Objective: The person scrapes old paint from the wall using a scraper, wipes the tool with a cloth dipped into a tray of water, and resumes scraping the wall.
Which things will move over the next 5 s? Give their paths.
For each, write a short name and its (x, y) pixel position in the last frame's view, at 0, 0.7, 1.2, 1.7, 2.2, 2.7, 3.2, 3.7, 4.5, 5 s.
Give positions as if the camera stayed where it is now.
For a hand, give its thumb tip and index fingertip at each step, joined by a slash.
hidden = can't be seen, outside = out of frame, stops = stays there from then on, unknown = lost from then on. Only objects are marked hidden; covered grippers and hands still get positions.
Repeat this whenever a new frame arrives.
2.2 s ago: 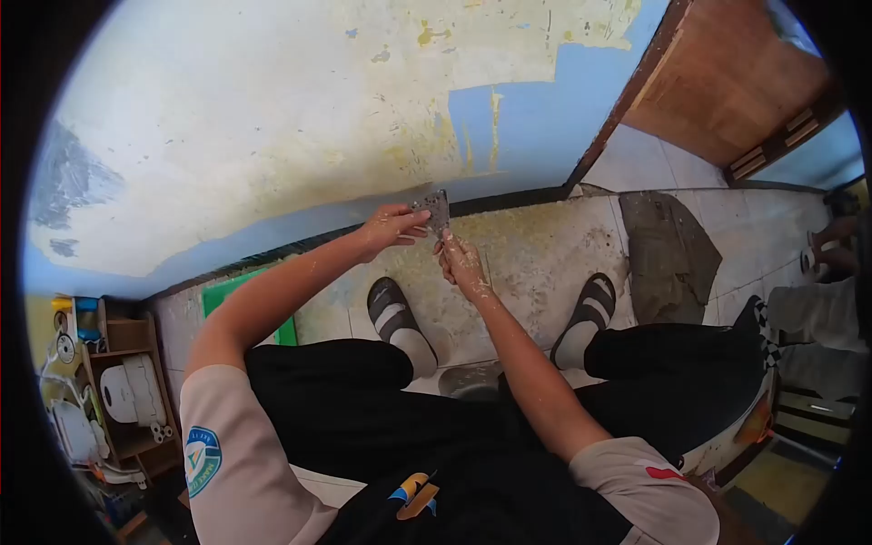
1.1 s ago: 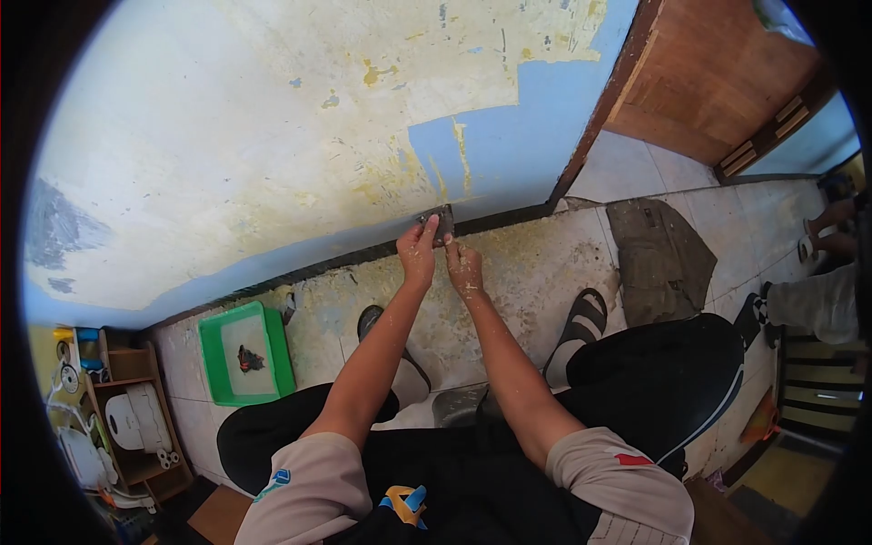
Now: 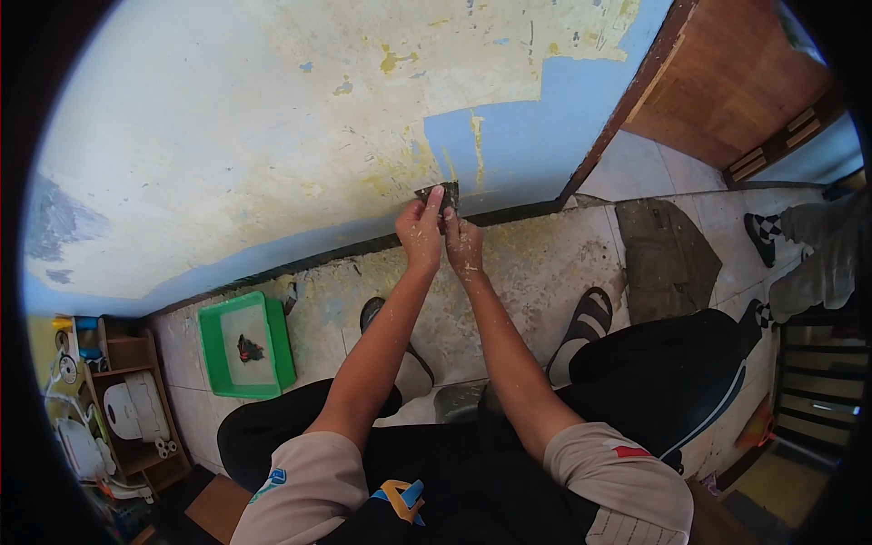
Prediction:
metal paint scraper with wooden handle: (446, 208) (446, 211) (443, 208) (442, 207) (447, 212) (448, 214) (445, 211) (444, 188) (446, 209) (449, 209)
left hand: (435, 187)/(441, 206) (436, 192)/(440, 213) (433, 188)/(436, 211) (432, 187)/(435, 211) (436, 188)/(437, 209) (437, 191)/(443, 204) (433, 185)/(438, 203) (428, 166)/(437, 182) (441, 187)/(447, 198) (446, 189)/(451, 203)
right hand: (445, 210)/(439, 221) (450, 216)/(447, 229) (445, 213)/(445, 231) (443, 213)/(441, 226) (482, 221)/(458, 239) (466, 219)/(453, 232) (457, 222)/(445, 224) (466, 197)/(455, 208) (459, 223)/(452, 230) (466, 226)/(457, 230)

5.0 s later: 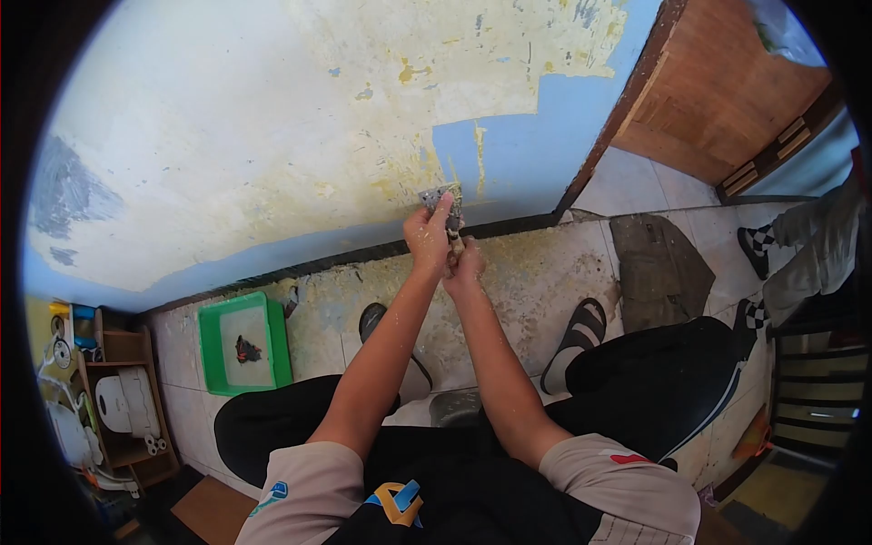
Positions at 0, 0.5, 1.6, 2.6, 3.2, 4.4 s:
metal paint scraper with wooden handle: (451, 217) (450, 215) (453, 215) (450, 197) (453, 210) (442, 213)
left hand: (449, 196)/(454, 210) (444, 194)/(448, 207) (445, 194)/(451, 205) (443, 178)/(448, 197) (446, 187)/(450, 203) (436, 190)/(441, 205)
right hand: (466, 235)/(458, 239) (463, 234)/(455, 240) (472, 226)/(463, 232) (459, 217)/(452, 223) (462, 223)/(455, 230) (453, 228)/(445, 234)

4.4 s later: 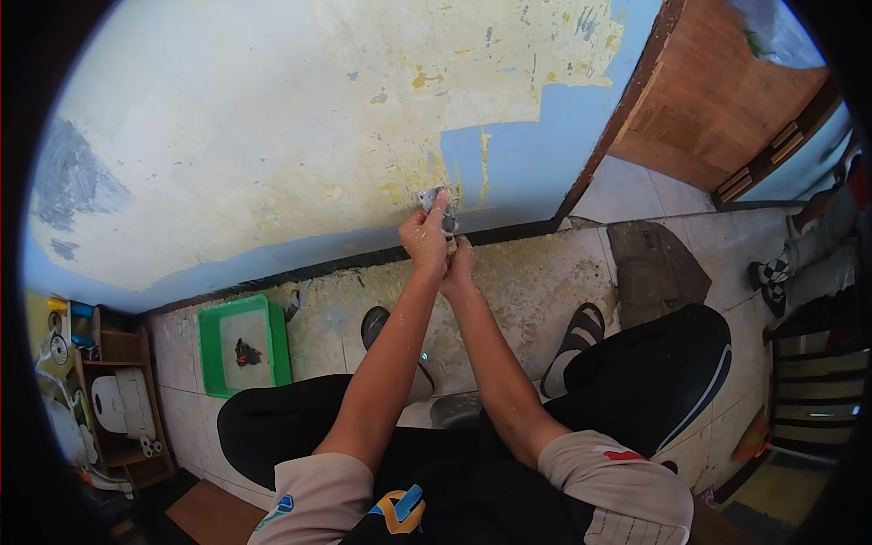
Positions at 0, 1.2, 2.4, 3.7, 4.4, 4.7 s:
left hand: (441, 195)/(446, 210) (439, 203)/(438, 227) (447, 191)/(448, 212) (440, 186)/(442, 210) (440, 193)/(438, 224) (440, 192)/(439, 218)
right hand: (456, 233)/(448, 238) (461, 238)/(452, 244) (462, 227)/(455, 234) (465, 218)/(456, 223) (456, 230)/(439, 229) (456, 227)/(437, 224)

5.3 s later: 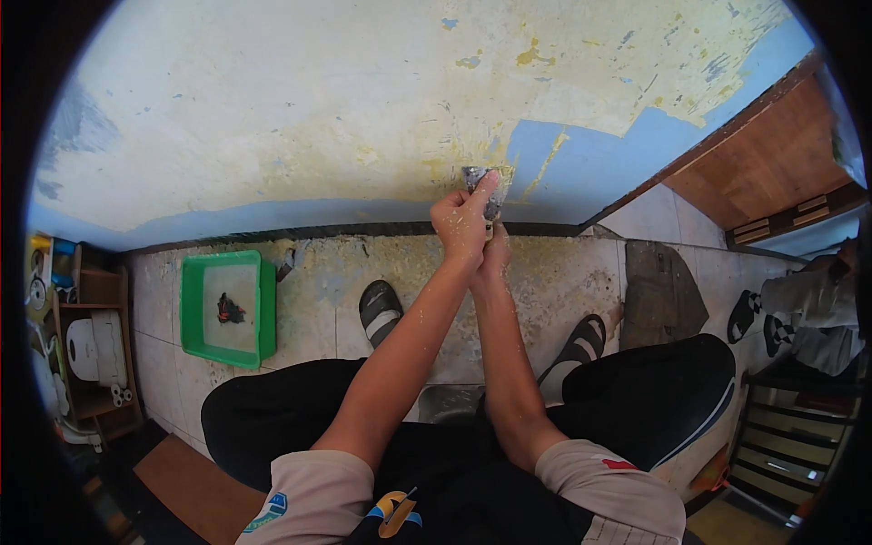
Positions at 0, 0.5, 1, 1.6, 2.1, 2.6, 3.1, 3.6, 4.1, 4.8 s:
metal paint scraper with wooden handle: (490, 202) (500, 170) (491, 197) (499, 183) (496, 190) (489, 199) (485, 193) (489, 191) (493, 188) (480, 196)
left hand: (488, 178)/(481, 208) (500, 140)/(494, 178) (491, 175)/(484, 197) (502, 155)/(493, 184) (499, 164)/(488, 199) (489, 171)/(479, 205) (487, 172)/(484, 190) (490, 170)/(484, 193) (492, 167)/(487, 184) (489, 175)/(482, 202)
right hand: (494, 219)/(478, 213) (506, 190)/(494, 191) (492, 216)/(485, 223) (502, 202)/(493, 208) (500, 206)/(491, 214) (508, 208)/(489, 217) (485, 207)/(471, 233) (488, 204)/(465, 234) (493, 201)/(480, 234) (486, 206)/(476, 241)

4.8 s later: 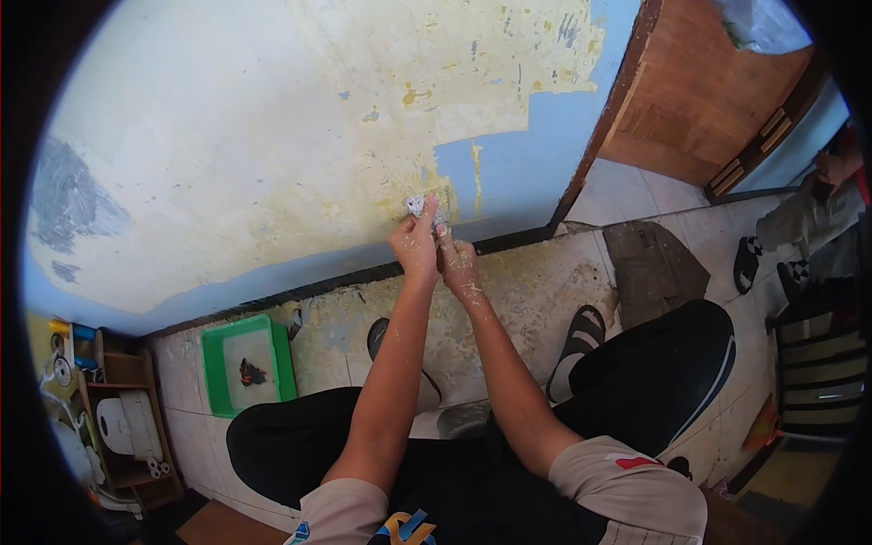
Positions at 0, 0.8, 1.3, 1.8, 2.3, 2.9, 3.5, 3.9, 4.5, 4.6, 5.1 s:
metal paint scraper with wooden handle: (432, 221) (438, 216) (434, 201) (430, 176) (437, 205) (433, 212) (432, 192) (433, 212) (433, 192) (433, 189) (419, 200)
left hand: (432, 200)/(432, 224) (436, 198)/(442, 206) (427, 186)/(435, 203) (422, 164)/(431, 188) (428, 190)/(436, 205) (431, 198)/(438, 207) (425, 177)/(436, 192) (430, 197)/(438, 217) (427, 178)/(436, 193) (427, 174)/(435, 189) (415, 184)/(425, 200)
right hand: (440, 228)/(442, 261) (445, 222)/(450, 259) (439, 209)/(442, 250) (439, 188)/(445, 231) (442, 211)/(442, 245) (443, 223)/(443, 260) (440, 203)/(439, 241) (442, 218)/(439, 255) (440, 205)/(442, 243) (440, 200)/(439, 238) (428, 212)/(432, 243)

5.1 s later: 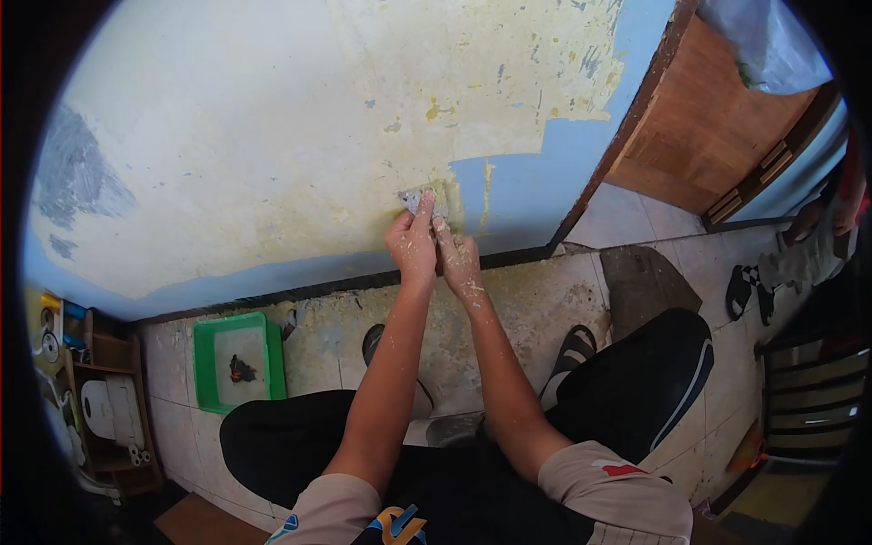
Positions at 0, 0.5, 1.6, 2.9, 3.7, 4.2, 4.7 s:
metal paint scraper with wooden handle: (428, 213) (419, 229) (422, 227) (430, 220) (418, 214) (432, 218) (438, 213)
left hand: (426, 196)/(434, 213) (420, 215)/(427, 227) (421, 212)/(427, 229) (429, 204)/(435, 220) (417, 200)/(423, 219) (432, 202)/(435, 218) (440, 196)/(446, 214)
right hand: (436, 225)/(436, 256) (427, 238)/(424, 270) (428, 234)/(421, 266) (434, 227)/(428, 259) (427, 223)/(423, 251) (436, 225)/(435, 263) (446, 223)/(442, 258)

